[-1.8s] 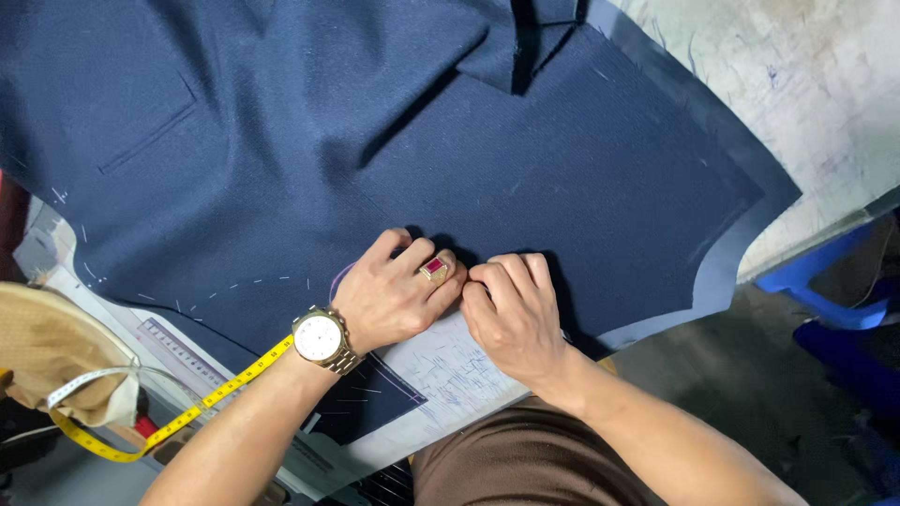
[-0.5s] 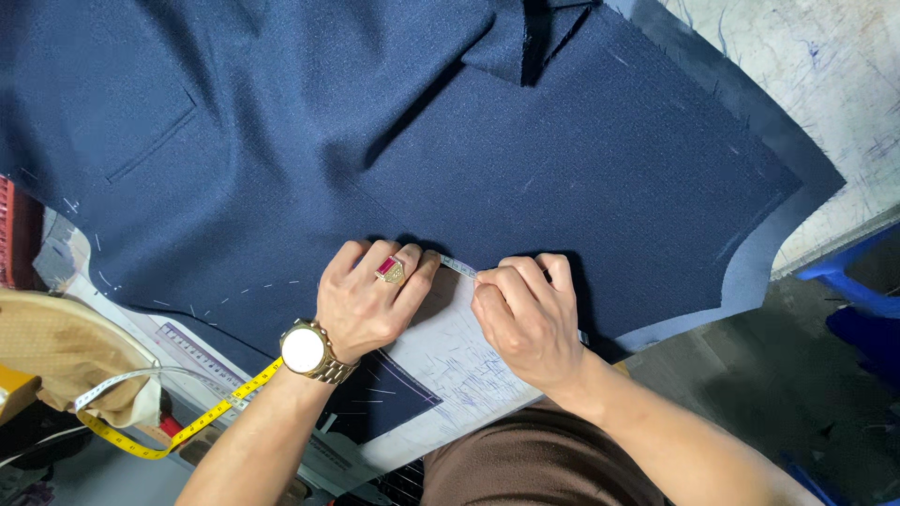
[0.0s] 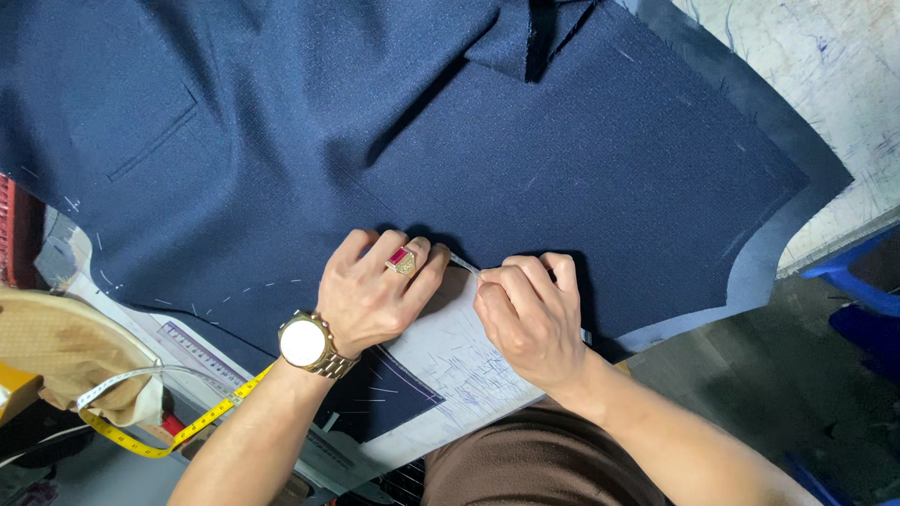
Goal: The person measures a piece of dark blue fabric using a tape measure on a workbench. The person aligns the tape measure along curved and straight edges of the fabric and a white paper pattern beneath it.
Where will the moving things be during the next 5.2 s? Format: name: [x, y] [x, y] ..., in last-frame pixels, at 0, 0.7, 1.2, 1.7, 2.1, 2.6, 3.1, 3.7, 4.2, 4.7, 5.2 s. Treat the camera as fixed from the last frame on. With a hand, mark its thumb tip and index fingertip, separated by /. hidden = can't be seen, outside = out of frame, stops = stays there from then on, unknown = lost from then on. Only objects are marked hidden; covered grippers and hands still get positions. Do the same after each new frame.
yellow and white tape measure: [229, 403] [234, 400] [235, 401] [223, 408] [206, 411] [191, 408] [192, 402] [191, 402] [189, 403] [183, 409] [172, 411]
left hand: [438, 262]/[440, 255] [435, 272]/[437, 266] [433, 271]/[436, 266] [432, 269]/[437, 261] [431, 269]/[433, 263] [401, 266]/[400, 257] [390, 271]/[402, 255] [389, 280]/[404, 257] [388, 276]/[404, 256] [390, 271]/[400, 260] [364, 270]/[361, 261]
right hand: [483, 273]/[487, 299] [485, 274]/[488, 299] [483, 273]/[490, 297] [479, 274]/[488, 299] [442, 263]/[456, 284] [439, 261]/[450, 283] [441, 258]/[449, 282] [441, 257]/[449, 281] [440, 257]/[449, 284] [414, 263]/[427, 279] [397, 259]/[414, 278]

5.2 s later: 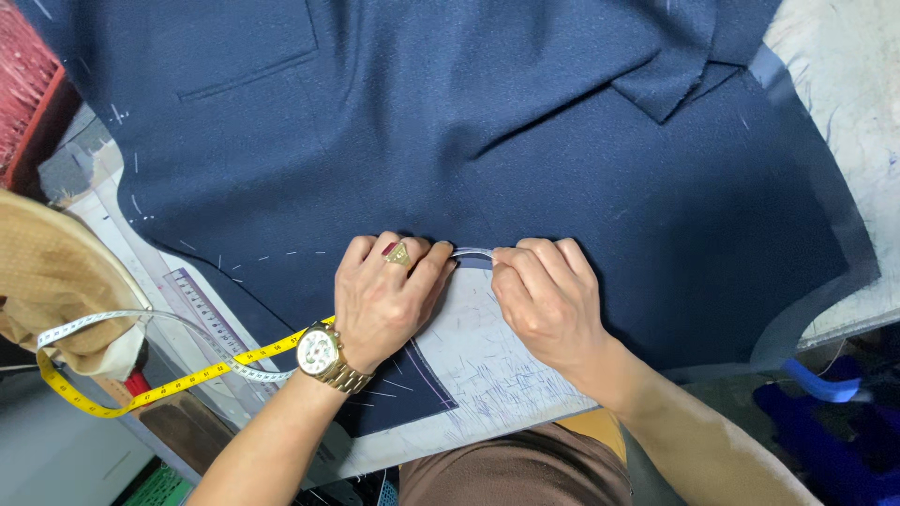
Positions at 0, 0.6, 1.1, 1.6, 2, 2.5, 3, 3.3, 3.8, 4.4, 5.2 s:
yellow and white tape measure: [231, 364] [218, 365] [212, 361] [208, 361] [204, 366] [179, 382] [193, 380] [191, 375] [189, 373] [182, 368] [180, 367]
left hand: [452, 259]/[450, 249] [445, 260]/[445, 256] [443, 271]/[445, 259] [444, 265]/[445, 258] [444, 264]/[444, 259] [398, 290]/[393, 277] [394, 285]/[394, 281] [391, 275]/[398, 272] [384, 275]/[398, 265] stops
right hand: [497, 255]/[500, 277] [490, 252]/[496, 275] [488, 248]/[494, 272] [482, 247]/[490, 270] [469, 253]/[473, 268] [444, 230]/[460, 258] [449, 260]/[469, 267] [456, 261]/[466, 263] [453, 256]/[464, 263] [440, 246]/[456, 259] [441, 247]/[455, 263]

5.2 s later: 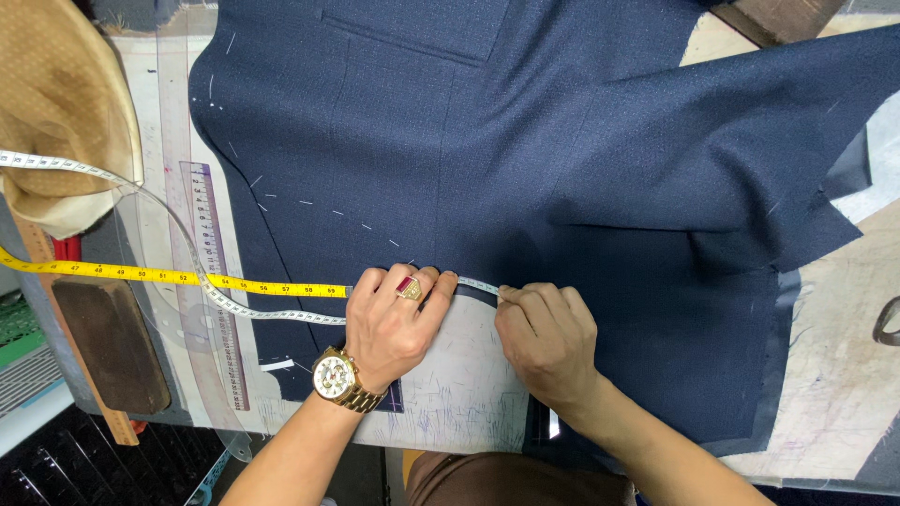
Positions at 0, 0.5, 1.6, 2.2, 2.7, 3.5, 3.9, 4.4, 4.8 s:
yellow and white tape measure: [202, 280] [206, 279] [211, 278] [181, 289] [178, 288] stops
left hand: [444, 289]/[452, 279] [443, 286]/[454, 274] [445, 286]/[454, 276] [419, 277]/[441, 263] [373, 283]/[391, 281] [394, 301]/[402, 289] [392, 298]/[400, 290] stops
right hand: [499, 285]/[499, 301] [506, 280]/[504, 301] [507, 280]/[504, 306] [454, 297]/[462, 286] [460, 289]/[462, 287] [451, 285]/[455, 293] stops

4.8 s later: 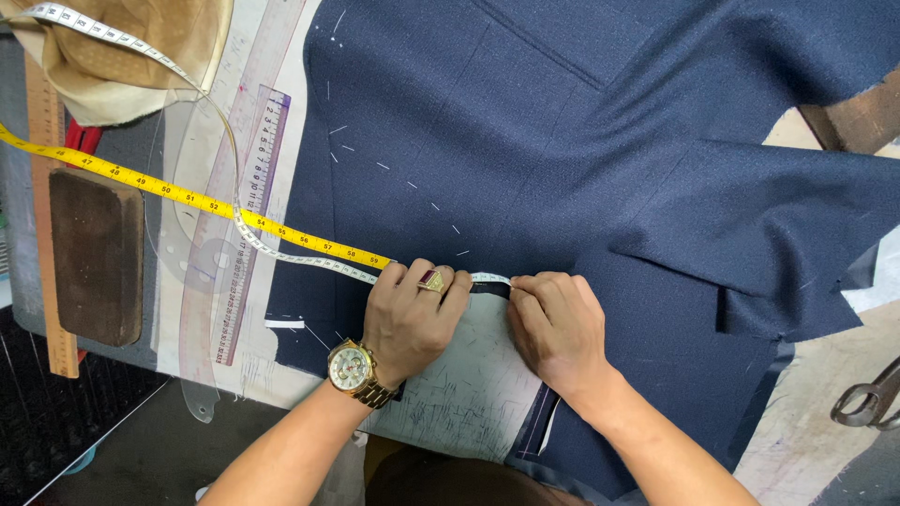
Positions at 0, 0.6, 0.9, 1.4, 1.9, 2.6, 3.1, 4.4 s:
yellow and white tape measure: [238, 215] [229, 218] [227, 221] [260, 235] [264, 234] [258, 237] [260, 242] [260, 255]
left hand: [466, 282]/[464, 276] [453, 269]/[448, 285] [440, 277]/[444, 283] [411, 299]/[419, 297] [403, 300]/[411, 297] [393, 299]/[402, 315] [376, 321]/[384, 314] [377, 333]/[381, 332]
right hand: [507, 287]/[509, 294] [488, 284]/[496, 290] [469, 289]/[475, 288] [455, 293]/[465, 293] [452, 288]/[462, 294] [437, 295]/[448, 296] [407, 311]/[426, 307] [419, 289]/[428, 304]

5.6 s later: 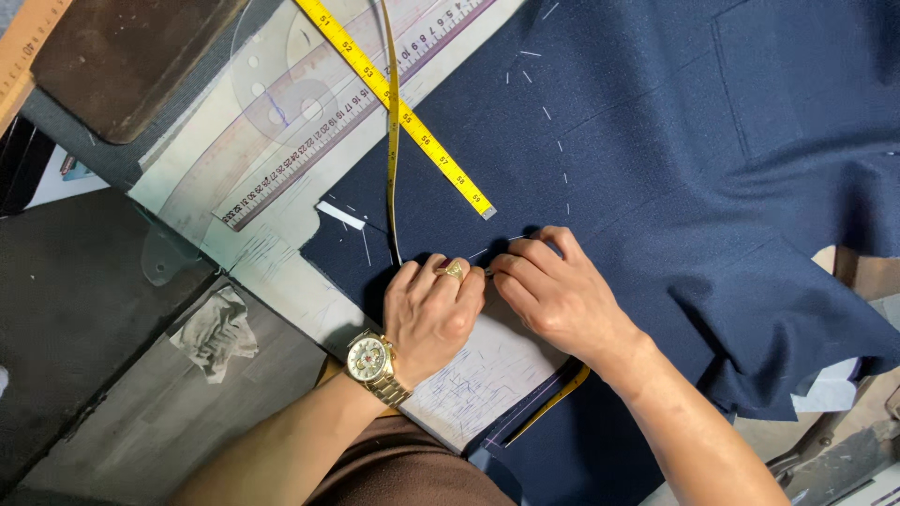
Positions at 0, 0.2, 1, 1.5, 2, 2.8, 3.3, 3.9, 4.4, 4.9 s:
yellow and white tape measure: [394, 141] [392, 146] [359, 179] [357, 181] [358, 183] [352, 198] [330, 234] [330, 243] stops
left hand: [477, 275]/[472, 279] [471, 278]/[471, 277] [426, 310]/[423, 314] [428, 312]/[430, 315] [429, 313]/[429, 316] [419, 321]/[416, 320] [365, 355]/[380, 354] [382, 367]/[394, 359] [381, 365]/[394, 361] [391, 361]/[390, 362]
right hand: [493, 283]/[498, 281] [490, 276]/[496, 278] [487, 273]/[497, 282] [486, 270]/[495, 281] [486, 269]/[495, 281] [427, 315]/[448, 313] [437, 308]/[453, 313] [420, 311]/[445, 313] stops

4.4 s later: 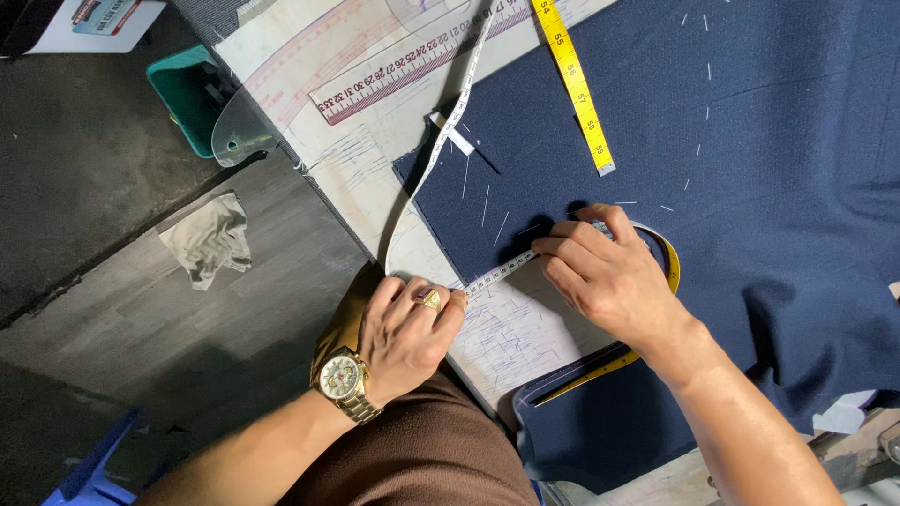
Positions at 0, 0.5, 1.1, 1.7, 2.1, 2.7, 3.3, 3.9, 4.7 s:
yellow and white tape measure: [430, 166] [429, 167] [424, 168] [421, 169] [417, 165] [437, 138] [507, 4] outside [766, 204]
left hand: [449, 305]/[461, 304] [458, 304]/[457, 304] [456, 304]/[457, 303] [456, 299]/[452, 304] [458, 297]/[452, 302] [461, 294]/[450, 304] [404, 142]/[417, 170] [507, 183]/[565, 144] outside
right hand: [531, 256]/[547, 266] [531, 254]/[548, 267] [530, 258]/[548, 269] [533, 260]/[551, 270] [538, 257]/[557, 270] [544, 255]/[562, 272] [706, 323]/[703, 343] [555, 345]/[569, 297] [563, 417]/[569, 400]

